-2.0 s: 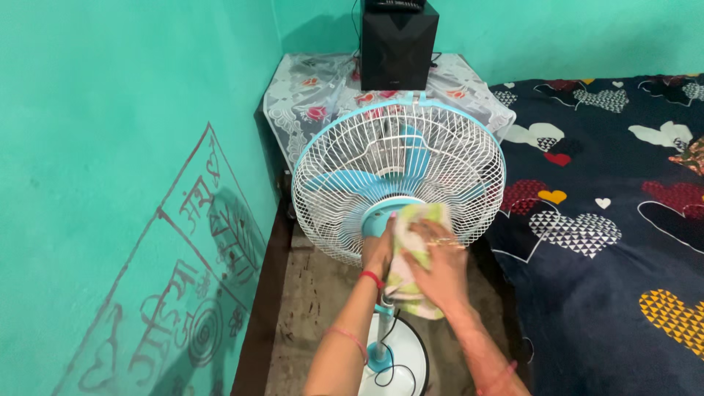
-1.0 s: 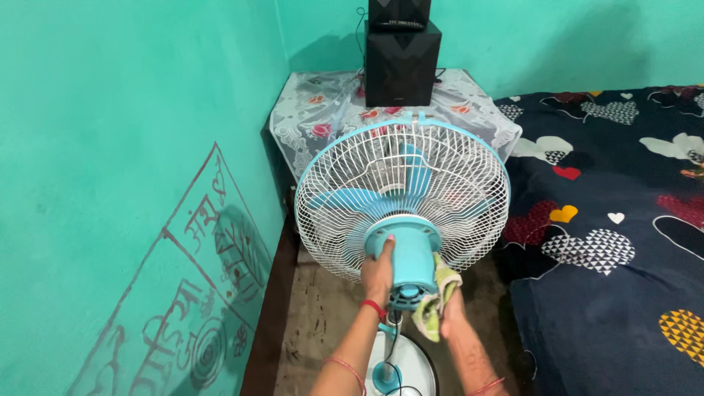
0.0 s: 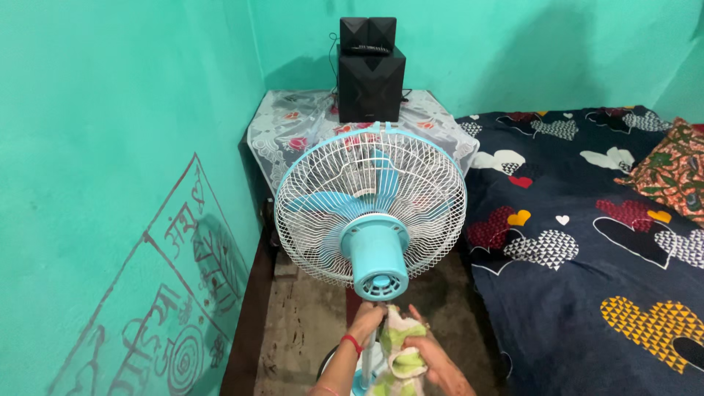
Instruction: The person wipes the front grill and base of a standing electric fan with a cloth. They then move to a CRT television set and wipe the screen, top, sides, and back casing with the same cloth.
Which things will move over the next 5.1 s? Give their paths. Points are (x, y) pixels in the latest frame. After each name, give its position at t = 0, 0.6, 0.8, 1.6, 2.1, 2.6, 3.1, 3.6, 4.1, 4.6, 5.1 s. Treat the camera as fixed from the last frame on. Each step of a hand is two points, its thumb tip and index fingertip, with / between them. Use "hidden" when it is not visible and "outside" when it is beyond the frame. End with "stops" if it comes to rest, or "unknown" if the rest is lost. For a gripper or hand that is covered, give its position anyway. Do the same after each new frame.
green and white striped cloth: (400, 354) (334, 339) (334, 305) (400, 311) (401, 283) (413, 270) (394, 333) (406, 351) (427, 294) (428, 279) (415, 282)
black fan power cord: (374, 314) (328, 355) (307, 373) (352, 310) (346, 283) (356, 213) (369, 221) (396, 302) (375, 239) (403, 286) (371, 247)
left hand: (386, 305)/(390, 300) (314, 313)/(332, 317) (311, 327)/(322, 321) (374, 285)/(384, 272) (355, 289)/(357, 271) (316, 240)/(315, 240) (371, 290)/(380, 292) (365, 292)/(377, 285) (381, 314)/(388, 305) (418, 309)/(414, 297) (359, 235)/(361, 233)
right hand: (406, 340)/(408, 310) (348, 305)/(337, 307) (357, 280)/(338, 280) (400, 296)/(382, 284) (405, 266)/(395, 254) (413, 248)/(408, 233) (399, 324)/(389, 306) (407, 342)/(399, 321) (422, 273)/(420, 267) (448, 248)/(438, 244) (439, 242)/(425, 244)

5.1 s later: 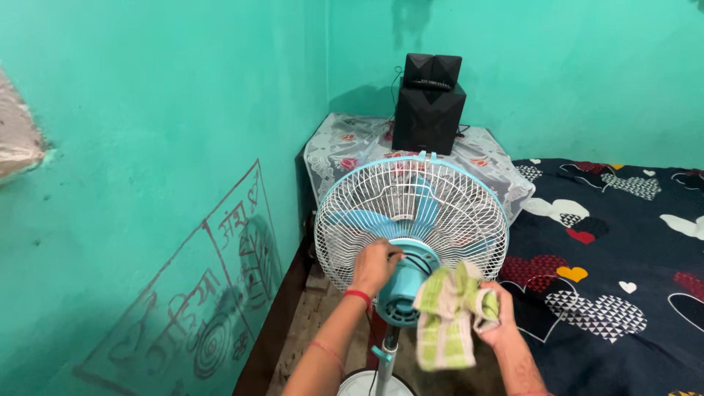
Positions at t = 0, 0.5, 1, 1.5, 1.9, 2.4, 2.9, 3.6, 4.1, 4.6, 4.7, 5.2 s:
green and white striped cloth: (451, 315) (430, 331) (409, 373) (488, 380) (463, 300) (428, 305) (434, 318) (437, 332) (418, 374) (452, 346) (445, 353) (449, 369)
black fan power cord: (416, 261) (410, 258) (417, 260) (406, 265) (406, 265) (391, 264) (405, 264) (411, 264) stops
left hand: (401, 255)/(402, 253) (390, 262)/(388, 259) (404, 315)/(412, 314) (391, 313)/(390, 306) (385, 270)/(372, 257) (386, 265)/(406, 270) (381, 267)/(384, 258) (386, 294)/(388, 294) (390, 300)/(396, 298) (386, 299)/(392, 297) (385, 299)/(393, 298) (387, 306)/(393, 305)
right hand: (482, 277)/(466, 277) (451, 294)/(446, 290) (409, 347)/(411, 331) (482, 344)/(482, 342) (471, 257)/(463, 262) (425, 253)/(415, 256) (423, 275)/(421, 264) (447, 288)/(445, 288) (406, 340)/(410, 329) (427, 319)/(432, 312) (431, 329)/(435, 321) (432, 341)/(436, 338)

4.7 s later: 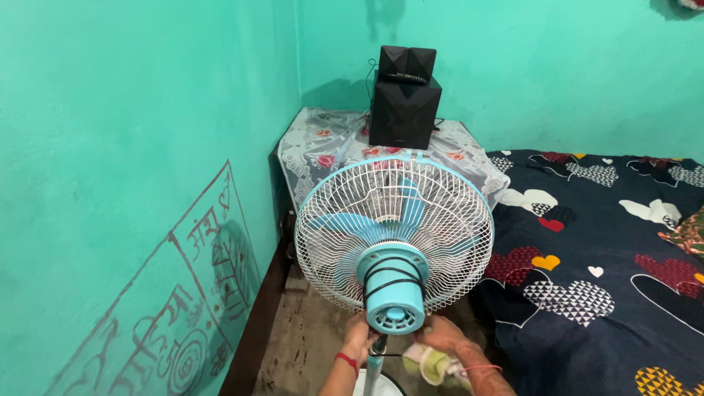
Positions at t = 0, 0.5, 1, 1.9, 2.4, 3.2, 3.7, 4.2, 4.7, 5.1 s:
green and white striped cloth: (433, 364) (439, 380) outside (356, 391) (453, 385) (445, 340) (449, 346) (441, 341) (436, 338) (427, 334)
left hand: (370, 310)/(377, 309) (372, 318)/(378, 316) (365, 305)/(369, 311) (366, 299)/(369, 304) (368, 291)/(359, 286) (411, 287)/(411, 298) (430, 306)/(424, 312) (395, 303)/(390, 287) (376, 288)/(374, 285) (373, 287)/(372, 285)
right hand: (418, 339)/(421, 331) (420, 352)/(423, 348) (400, 361)/(398, 368) (351, 353)/(344, 350) (433, 339)/(433, 342) (430, 288)/(424, 259) (426, 296)/(406, 273) (418, 301)/(421, 292) (417, 283)/(427, 279) (416, 281)/(423, 279)

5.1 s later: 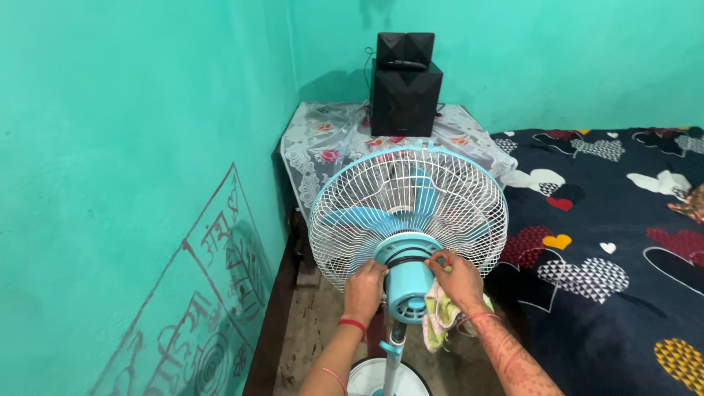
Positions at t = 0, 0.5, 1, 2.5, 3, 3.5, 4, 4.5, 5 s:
green and white striped cloth: (440, 314) (456, 297) (461, 283) outside outside hidden hidden hidden hidden
left hand: (384, 271)/(384, 270) (395, 265)/(388, 240) (455, 283)/(427, 240) outside outside unknown
right hand: (427, 263)/(433, 261) (453, 242)/(461, 245) (477, 239)/(471, 240) outside/(426, 393) outside unknown

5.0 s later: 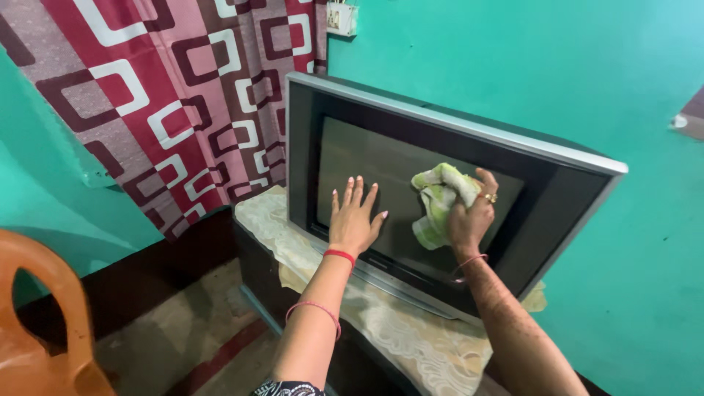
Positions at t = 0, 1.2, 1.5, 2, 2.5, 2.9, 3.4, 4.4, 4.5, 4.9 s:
green and white striped cloth: (440, 201) (367, 130) (374, 115) (337, 105) (338, 105) (352, 111) (357, 108) (367, 110) (366, 109) (388, 114)
left hand: (384, 213)/(373, 183) (334, 126)/(328, 98) (332, 90)/(332, 76) (306, 59)/(324, 78) (297, 53)/(314, 75) (298, 55)/(312, 74) (332, 64)/(331, 83) (330, 68)/(330, 76) (348, 75)/(346, 81) (352, 72)/(353, 79)
right hand: (462, 192)/(479, 170) (378, 127)/(379, 114) (367, 104)/(364, 84) (310, 100)/(308, 85) (318, 97)/(314, 84) (334, 102)/(333, 92) (336, 96)/(338, 91) (350, 98)/(351, 92) (349, 97)/(350, 91) (368, 103)/(370, 96)

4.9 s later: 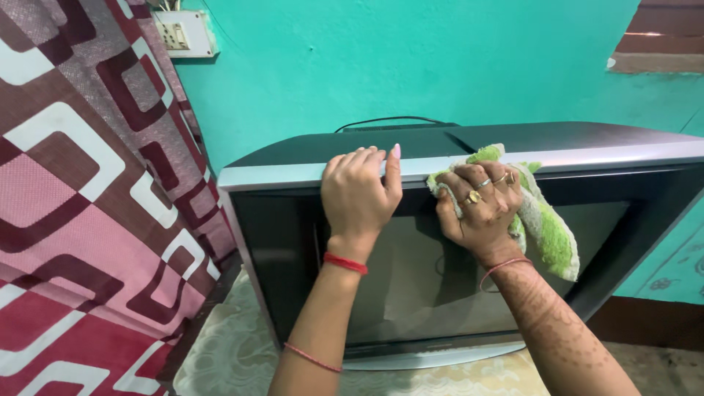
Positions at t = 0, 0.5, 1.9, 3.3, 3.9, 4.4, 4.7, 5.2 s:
green and white striped cloth: (526, 206) (588, 200) outside outside outside outside outside (689, 233)
left hand: (395, 150)/(383, 156) (414, 132)/(400, 147) (568, 139)/(544, 151) outside outside outside outside outside
right hand: (443, 189)/(442, 176) (504, 179)/(504, 167) (657, 177)/(658, 166) outside outside outside (690, 190)/outside (664, 231)/(684, 227)

